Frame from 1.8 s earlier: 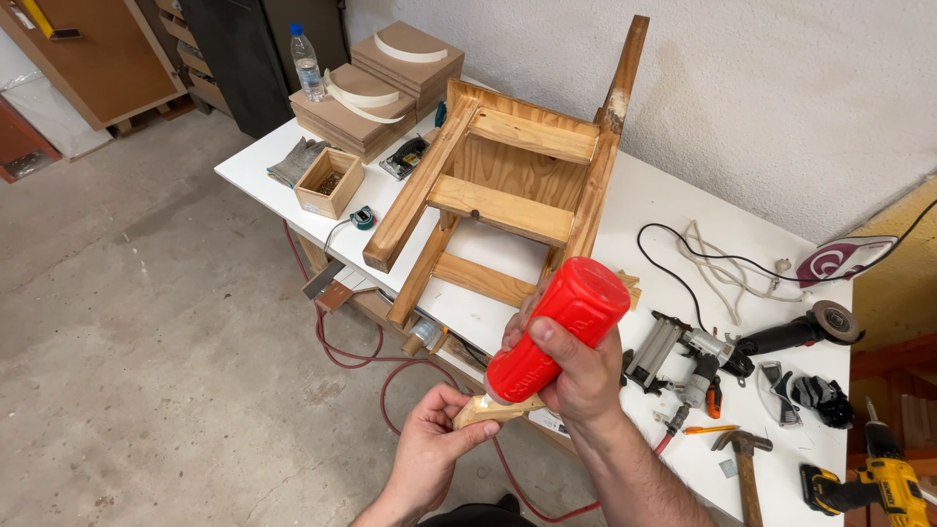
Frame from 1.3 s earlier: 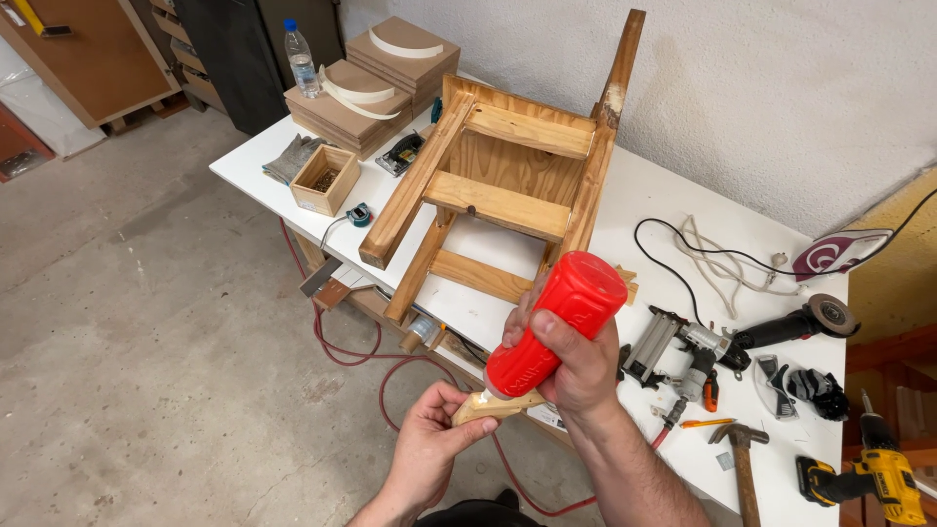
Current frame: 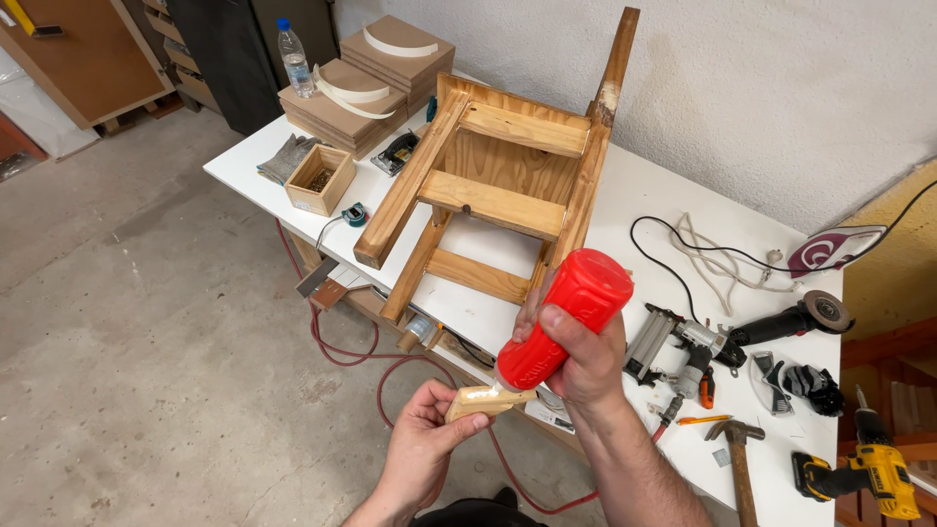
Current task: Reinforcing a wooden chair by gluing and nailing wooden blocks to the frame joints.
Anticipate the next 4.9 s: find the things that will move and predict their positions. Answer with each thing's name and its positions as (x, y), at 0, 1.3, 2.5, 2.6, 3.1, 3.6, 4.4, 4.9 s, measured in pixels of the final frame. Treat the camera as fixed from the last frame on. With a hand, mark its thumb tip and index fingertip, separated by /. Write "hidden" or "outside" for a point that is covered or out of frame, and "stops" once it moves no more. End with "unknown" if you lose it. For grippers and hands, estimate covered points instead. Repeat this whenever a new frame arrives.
red glue bottle: (565, 321) (644, 290) (600, 315) (600, 315) (609, 313) (618, 309) stops
angled wooden corner block: (486, 403) (502, 376) (520, 389) (521, 388) (523, 388) (523, 386) (518, 387) (514, 389)
left hand: (483, 419)/(459, 407) (497, 393)/(478, 381) (535, 398)/(520, 382) (536, 399)/(522, 383) (536, 400)/(524, 382) (535, 400)/(522, 383) (527, 400)/(515, 383) (522, 403)/(509, 387)
right hand: (543, 314)/(544, 300) (630, 280)/(629, 265) (567, 318)/(565, 300) (563, 316)/(562, 298) (576, 312)/(576, 296) (583, 307)/(584, 291) (598, 302)/(601, 287) (591, 308)/(593, 288)

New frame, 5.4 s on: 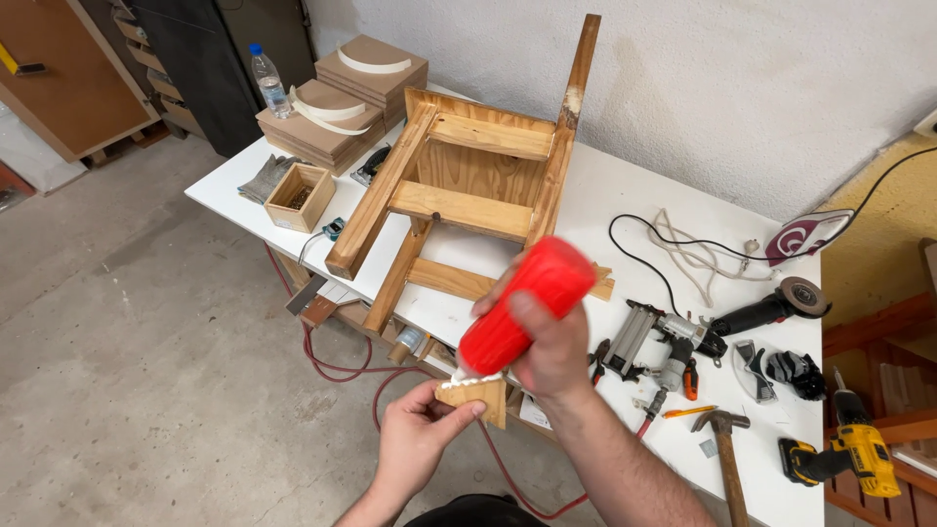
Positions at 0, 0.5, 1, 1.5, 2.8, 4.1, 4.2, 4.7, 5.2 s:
red glue bottle: (524, 307) (610, 384) (604, 393) (578, 308) (561, 242) stops
angled wooden corner block: (476, 398) (425, 386) (458, 320) (455, 284) (400, 186) (521, 166) stops
left hand: (481, 406)/(471, 395) (417, 416)/(413, 389) (447, 341)/(448, 325) (453, 298)/(449, 284) (387, 186)/(393, 181) (522, 164)/(520, 166) stops
right hand: (513, 300)/(513, 269) (623, 351)/(617, 354) (625, 360)/(615, 370) (593, 292)/(575, 295) (426, 317)/(425, 329) (524, 264)/(519, 275) (527, 265)/(520, 275) (534, 270)/(524, 276) (524, 272)/(520, 279)

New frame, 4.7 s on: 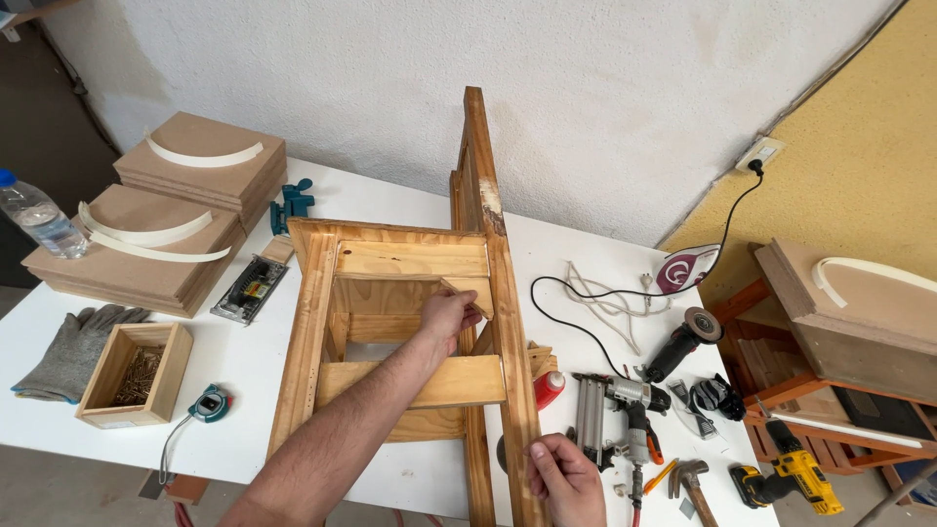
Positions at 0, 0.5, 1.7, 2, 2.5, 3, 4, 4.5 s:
right hand: (538, 445)/(528, 455) (529, 453)/(526, 463) (474, 314)/(514, 305) (468, 317)/(513, 306) (469, 315)/(511, 309) (466, 315)/(511, 309) (472, 313)/(512, 305) (467, 313)/(513, 300)

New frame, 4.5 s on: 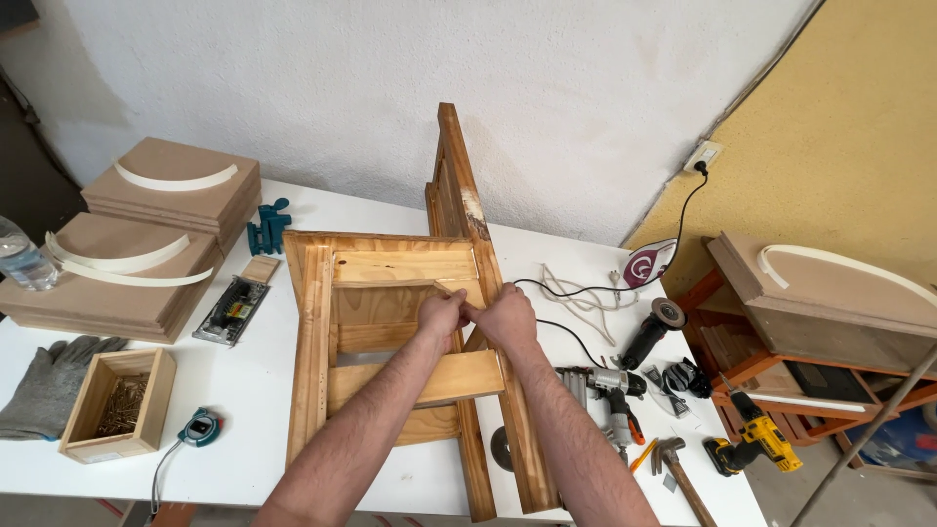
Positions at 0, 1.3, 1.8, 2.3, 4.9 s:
red glue bottle: (538, 382) (538, 382) (538, 382) (545, 385) (680, 400)
pneumatic nail gun: (606, 398) (606, 398) (606, 398) (606, 398) (668, 387)
right hand: (460, 310)/(501, 296) (572, 277)/(570, 297) outside (524, 404)/(540, 374) (661, 406)/(663, 409)

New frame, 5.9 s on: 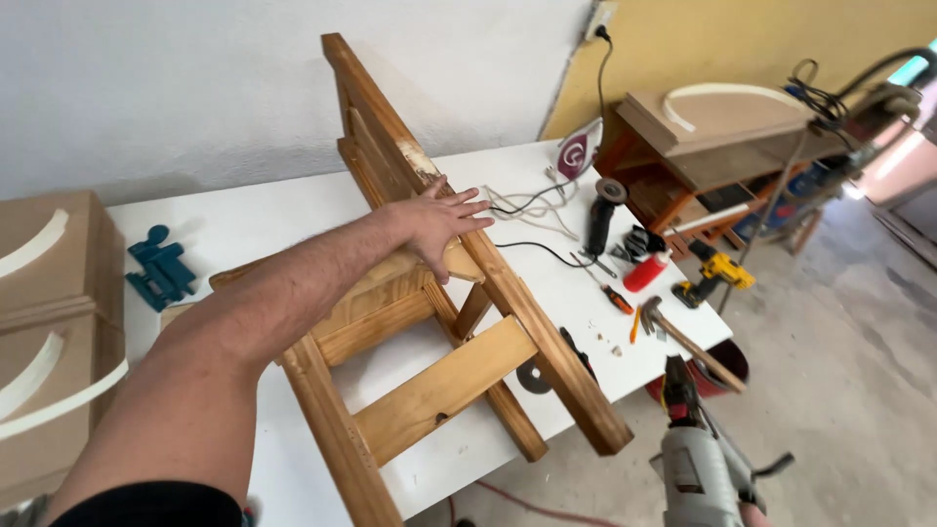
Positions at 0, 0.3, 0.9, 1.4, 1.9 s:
pneumatic nail gun: (581, 377) (539, 440) (468, 339) (469, 331) (463, 329)

